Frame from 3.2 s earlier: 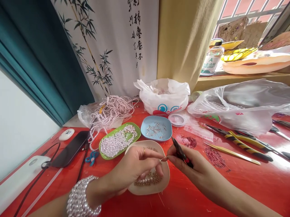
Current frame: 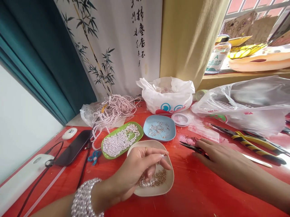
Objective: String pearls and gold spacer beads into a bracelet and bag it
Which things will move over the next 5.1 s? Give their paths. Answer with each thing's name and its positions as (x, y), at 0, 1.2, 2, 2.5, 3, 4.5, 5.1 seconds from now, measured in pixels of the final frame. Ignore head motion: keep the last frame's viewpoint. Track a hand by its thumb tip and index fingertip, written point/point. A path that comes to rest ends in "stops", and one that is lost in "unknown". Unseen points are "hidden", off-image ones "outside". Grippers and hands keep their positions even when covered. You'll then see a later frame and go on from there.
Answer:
black-handled pliers: (198, 149) (203, 165) stops
yellow and black pliers: (245, 139) (245, 139) (245, 139) (265, 142) outside (188, 165) (191, 175)
pearl and gold bead bracelet: (149, 178) (158, 169) (153, 180) (149, 180) (149, 181) (143, 177) (146, 184)
left hand: (163, 154)/(170, 155) (174, 171)/(174, 169) (167, 160)/(168, 159) (166, 160)/(165, 153) (168, 163)/(167, 154) (163, 160)/(167, 148) (169, 175)/(173, 162)
right hand: (195, 151)/(195, 154) (195, 155)/(192, 178) (240, 141)/(247, 137) (252, 139)/(267, 150) (289, 142)/(261, 137) (204, 169)/(186, 157) (208, 174)/(191, 166)

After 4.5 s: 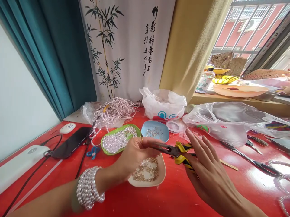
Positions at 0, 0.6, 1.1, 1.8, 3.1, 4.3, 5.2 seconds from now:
yellow and black pliers: (180, 154) (182, 161) (179, 159) (209, 142) (213, 148) stops
pearl and gold bead bracelet: (146, 164) (148, 168) (149, 166) (147, 160) (152, 164) stops
left hand: (162, 152)/(166, 144) (166, 162)/(169, 153) (164, 158)/(168, 152) (161, 149)/(164, 143) (164, 155)/(159, 151) (162, 155)/(161, 154) (162, 151)/(159, 151)
right hand: (190, 162)/(178, 153) (193, 164)/(181, 159) (179, 162)/(180, 162) (205, 145)/(209, 151) (163, 153)/(162, 155) (166, 156)/(164, 160) (163, 153)/(162, 156)

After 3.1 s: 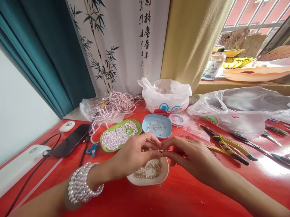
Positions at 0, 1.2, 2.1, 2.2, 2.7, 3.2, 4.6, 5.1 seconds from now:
pearl and gold bead bracelet: (152, 163) (152, 163) (152, 162) (152, 162) (151, 163) (147, 162) (147, 132) (147, 131)
left hand: (165, 153)/(160, 149) (163, 153)/(162, 152) (163, 149)/(160, 149) (162, 147)/(160, 148) (162, 148)/(159, 148) (153, 135)/(153, 129) (134, 119)/(135, 116) (131, 117)/(136, 115)
right hand: (165, 150)/(163, 153) (168, 154)/(166, 159) (164, 151)/(163, 154) (164, 150)/(163, 153) (164, 149)/(165, 154) (151, 172)/(142, 160) (164, 143)/(164, 152) (165, 139)/(165, 150)

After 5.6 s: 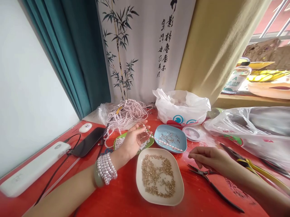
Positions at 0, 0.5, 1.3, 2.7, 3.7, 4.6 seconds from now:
pearl and gold bead bracelet: (163, 142) (167, 133) (159, 158) (154, 176) (150, 165) (160, 165)
left hand: (146, 128)/(146, 122) (137, 121)/(138, 119) (166, 143)/(171, 150) (166, 151)/(170, 155) (164, 145)/(166, 149) (168, 150)/(169, 152)
right hand: (187, 154)/(192, 162) (199, 144)/(201, 151) (164, 140)/(158, 128) unknown

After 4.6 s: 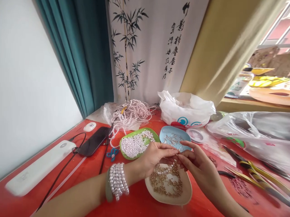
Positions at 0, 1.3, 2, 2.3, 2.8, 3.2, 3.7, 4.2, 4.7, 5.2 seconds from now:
pearl and gold bead bracelet: (170, 166) (173, 165) (176, 170) stops
right hand: (178, 152)/(179, 143) (187, 152)/(190, 162) (185, 163)/(190, 172) (187, 161)/(192, 169) (189, 165)/(193, 171) stops

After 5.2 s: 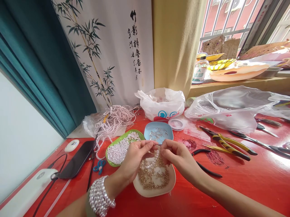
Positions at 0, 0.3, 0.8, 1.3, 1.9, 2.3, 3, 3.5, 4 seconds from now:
pearl and gold bead bracelet: (152, 162) (152, 162) (151, 162) (151, 162) (153, 159) (152, 158) (152, 158) (153, 160) (160, 158)
left hand: (155, 142)/(158, 143) (155, 142)/(157, 143) (154, 142)/(157, 143) (154, 142)/(157, 142) (154, 144)/(159, 139) (155, 145)/(161, 142) (154, 145)/(160, 139) (155, 145)/(160, 142) (155, 149)/(158, 148)
right hand: (164, 154)/(166, 158) (163, 154)/(165, 158) (163, 151)/(165, 157) (158, 145)/(159, 155) (160, 149)/(163, 156) (160, 152)/(163, 158) (157, 147)/(162, 155) (156, 149)/(159, 156) (155, 158)/(152, 150)

